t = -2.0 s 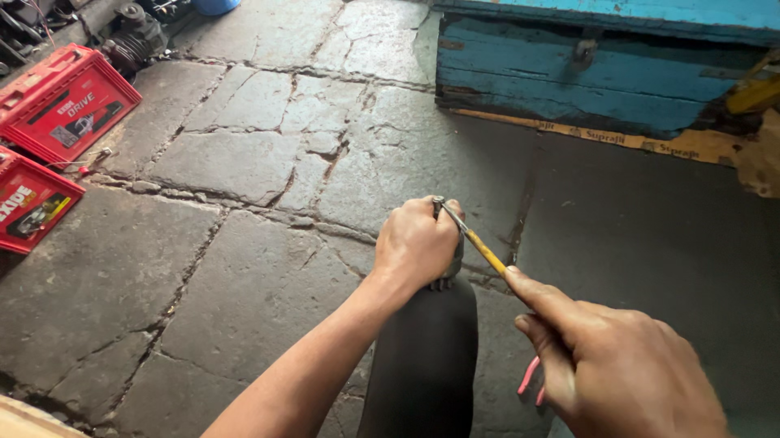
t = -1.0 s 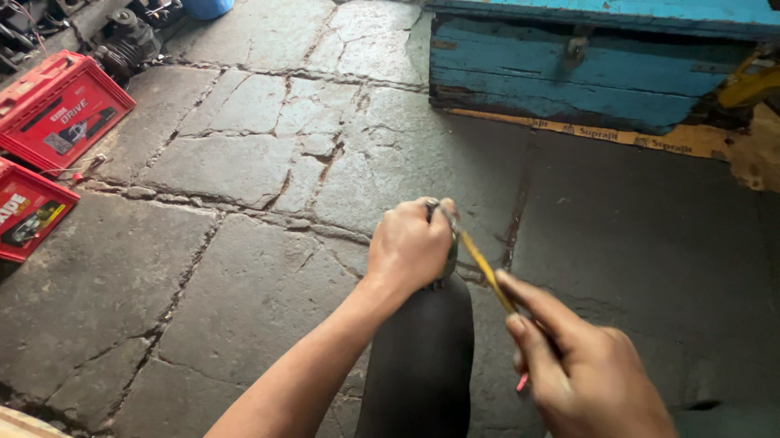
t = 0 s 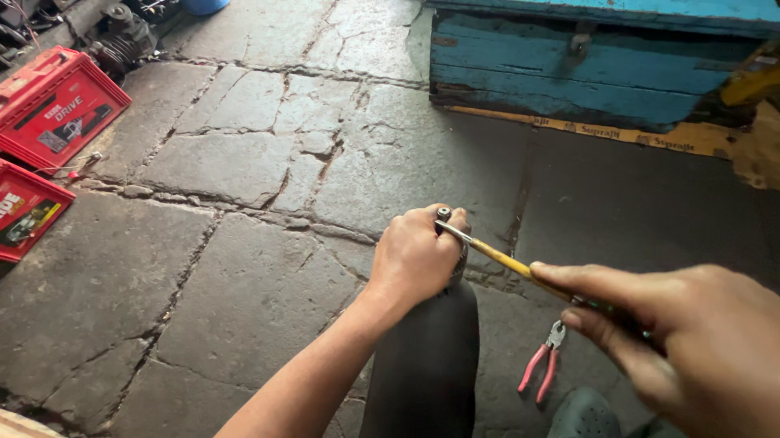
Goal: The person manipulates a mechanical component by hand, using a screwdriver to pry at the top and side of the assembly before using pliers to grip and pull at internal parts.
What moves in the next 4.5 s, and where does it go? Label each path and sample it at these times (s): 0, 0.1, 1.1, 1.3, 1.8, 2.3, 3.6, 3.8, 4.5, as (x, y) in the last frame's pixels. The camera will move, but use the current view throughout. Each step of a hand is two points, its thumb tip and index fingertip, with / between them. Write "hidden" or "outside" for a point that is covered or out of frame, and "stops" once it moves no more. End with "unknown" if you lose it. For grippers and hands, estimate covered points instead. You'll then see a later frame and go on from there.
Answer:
screwdriver with green handle and yellow shaft: (525, 271) (526, 274) (520, 273) (510, 270) (510, 281) (507, 288) (501, 298) (506, 264) (548, 246)
metal starter drive gear assembly: (453, 255) (453, 256) (445, 251) (444, 252) (446, 251) (446, 249) (438, 234) (473, 251) (457, 249)
left hand: (459, 212)/(451, 234) (460, 213)/(451, 233) (450, 206)/(441, 228) (448, 206)/(440, 228) (452, 206)/(441, 228) (454, 205)/(441, 229) (451, 203)/(436, 229) (495, 232)/(480, 234) (482, 229)/(468, 243)
right hand: (570, 327)/(550, 283) (562, 330)/(542, 282) (547, 326)/(529, 281) (545, 338)/(530, 285) (528, 327)/(514, 273) (533, 336)/(525, 302) (524, 340)/(518, 304) (526, 298)/(513, 263) (563, 275)/(545, 256)

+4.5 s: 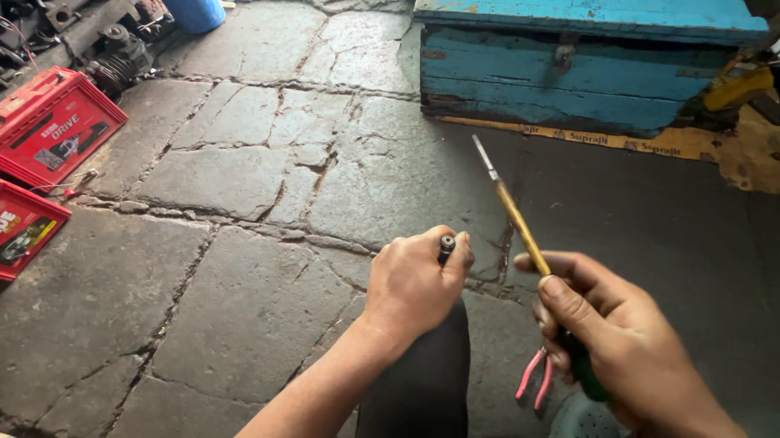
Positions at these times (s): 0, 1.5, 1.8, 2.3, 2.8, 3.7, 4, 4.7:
screwdriver with green handle and yellow shaft: (534, 253) (523, 301) (509, 290) (586, 262) (550, 367) (522, 384) (510, 351) (469, 312)
metal starter drive gear assembly: (445, 258) (433, 267) (434, 255) (430, 280) (376, 285) (410, 281) (423, 279) (434, 261)
left hand: (468, 238)/(456, 252) (438, 224)/(433, 247) (453, 232)/(447, 241) (441, 240)/(442, 256) (460, 268)/(453, 278) (512, 274)/(498, 281) (466, 228)/(469, 245) (401, 201)/(445, 220)
right hand: (548, 281)/(532, 263) (571, 363)/(553, 312) (541, 343)/(530, 297) (565, 287)/(565, 296) (554, 391)/(567, 401) (533, 404)/(536, 396) (519, 367)/(524, 355) (493, 345)/(482, 300)

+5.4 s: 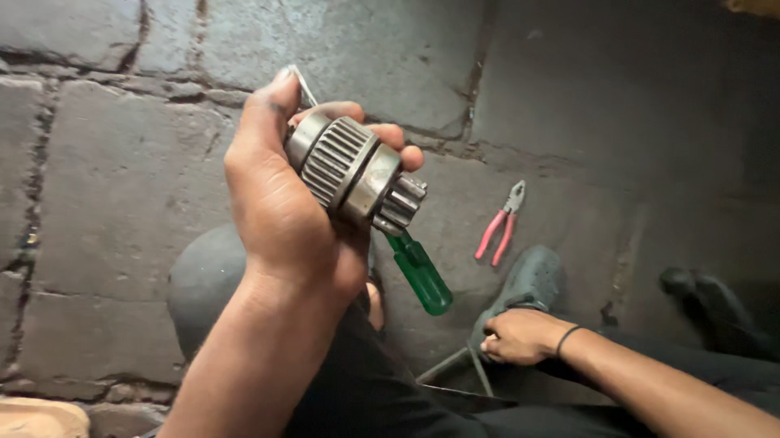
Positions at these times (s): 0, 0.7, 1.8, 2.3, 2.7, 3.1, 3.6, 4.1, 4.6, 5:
screwdriver with green handle and yellow shaft: (395, 240) (344, 207) hidden hidden hidden (266, 78) (379, 227) (281, 44) (127, 178) (278, 112)
metal starter drive gear assembly: (349, 170) (263, 167) hidden hidden hidden hidden (320, 177) (353, 189) (250, 278) (318, 216)
red-handled pliers: (505, 219) (505, 219) (505, 219) (505, 219) (505, 219) (505, 219) (525, 212) (460, 212) (467, 16) (573, 150)
left hand: (272, 73)/(346, 102) (162, 88)/(251, 97) (231, 4)/(304, 32) unknown
right hand: (487, 348)/(495, 341) (491, 143)/(507, 118) outside outside outside (631, 174)/(634, 147) (477, 235)/(519, 216) (454, 195)/(457, 204) (456, 142)/(446, 96) (506, 154)/(548, 176)

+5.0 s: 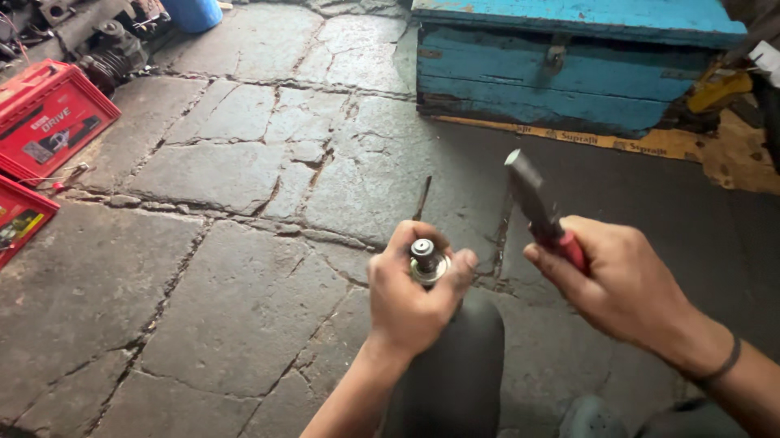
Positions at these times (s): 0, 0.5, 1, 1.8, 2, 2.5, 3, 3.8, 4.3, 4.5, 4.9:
screwdriver with green handle and yellow shaft: (418, 215) (456, 206) (395, 298) (394, 301) (396, 304) (403, 299) (401, 301) (403, 299) (413, 278) (413, 287) (415, 296)
metal starter drive gear assembly: (428, 266) (458, 266) (454, 251) (453, 247) (457, 251) (469, 252) (468, 256) (471, 265) (491, 282) (488, 278) (491, 273)
red-handled pliers: (551, 231) (568, 258) (584, 245) (562, 258) (562, 257) (564, 256) (547, 267) (558, 290) (565, 314) stops
left hand: (471, 252)/(445, 247) (481, 241)/(476, 226) (481, 236)/(472, 228) (475, 236)/(474, 229) (478, 240)/(475, 229) (491, 241)/(478, 221) (491, 243)/(476, 222) (503, 250)/(494, 232) (569, 307)/(514, 228) (567, 311)/(500, 219) (549, 273)/(504, 218)
right hand: (529, 253)/(558, 270) (553, 268)/(544, 266) (566, 281)/(554, 244) (612, 293)/(572, 267) (636, 296)/(598, 263) (638, 283)/(553, 232) (609, 302)/(543, 240) (590, 309)/(533, 252) (601, 366)/(541, 262) (609, 374)/(557, 267) (605, 374)/(561, 282)

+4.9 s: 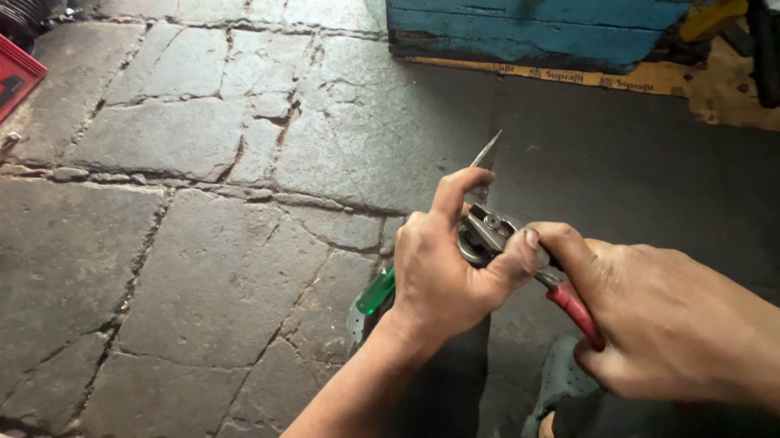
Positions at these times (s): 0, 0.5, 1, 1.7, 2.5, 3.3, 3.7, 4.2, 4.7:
screwdriver with green handle and yellow shaft: (390, 276) (394, 266) (369, 284) (371, 286) (362, 299) (425, 356) (427, 347) (476, 184) (460, 181)
metal starter drive gear assembly: (474, 245) (478, 244) (462, 239) (455, 229) (479, 225) (469, 256) (473, 250) (463, 234) (463, 235)
red-handled pliers: (551, 282) (564, 279) (546, 275) (523, 275) (579, 256) (627, 255) (550, 257) (580, 204) (575, 239)
left hand: (540, 242)/(487, 178) (536, 249)/(512, 204) (494, 255)/(462, 213) (496, 261)/(488, 225) (518, 259)/(506, 212) (514, 271)/(490, 248) (508, 258)/(488, 241) (500, 253)/(485, 226) (500, 257)/(484, 221)
right hand: (597, 338)/(550, 241) (613, 327)/(540, 233) (568, 339)/(559, 275) (542, 316)/(532, 258) (577, 305)/(562, 244) (594, 285)/(580, 267) (565, 260)/(579, 230) (561, 247)/(571, 211) (558, 272)/(561, 255)

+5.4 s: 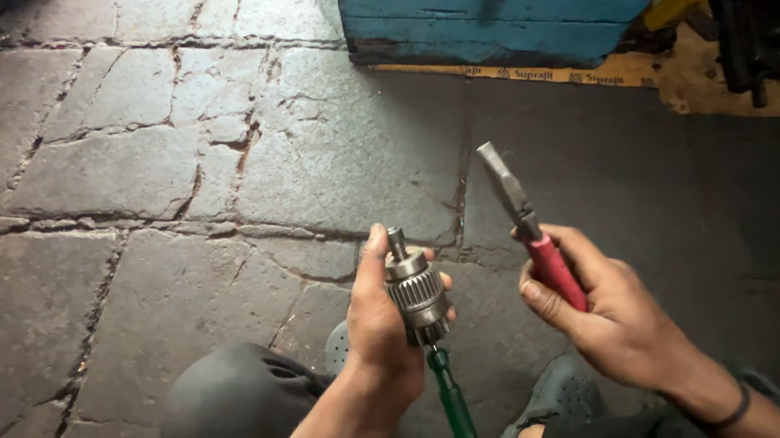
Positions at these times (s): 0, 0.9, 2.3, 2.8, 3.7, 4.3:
screwdriver with green handle and yellow shaft: (434, 350) (448, 337) (433, 244) (419, 253) (448, 357) (448, 337)
metal starter drive gear assembly: (416, 293) (441, 275) (484, 296) (466, 294) (468, 304) (434, 279)
red-handled pliers: (536, 243) (546, 254) (582, 257) (542, 287) (547, 254) (502, 322)
left hand: (372, 232)/(427, 254) (403, 214)/(459, 243) (492, 252)/(487, 281) (500, 264)/(467, 296) (456, 232)/(485, 277) (407, 214)/(441, 247)
right hand: (525, 291)/(521, 242) (530, 309)/(522, 269) (530, 309)/(523, 277) (502, 326)/(510, 310) (517, 250)/(503, 258) (499, 342)/(507, 324)

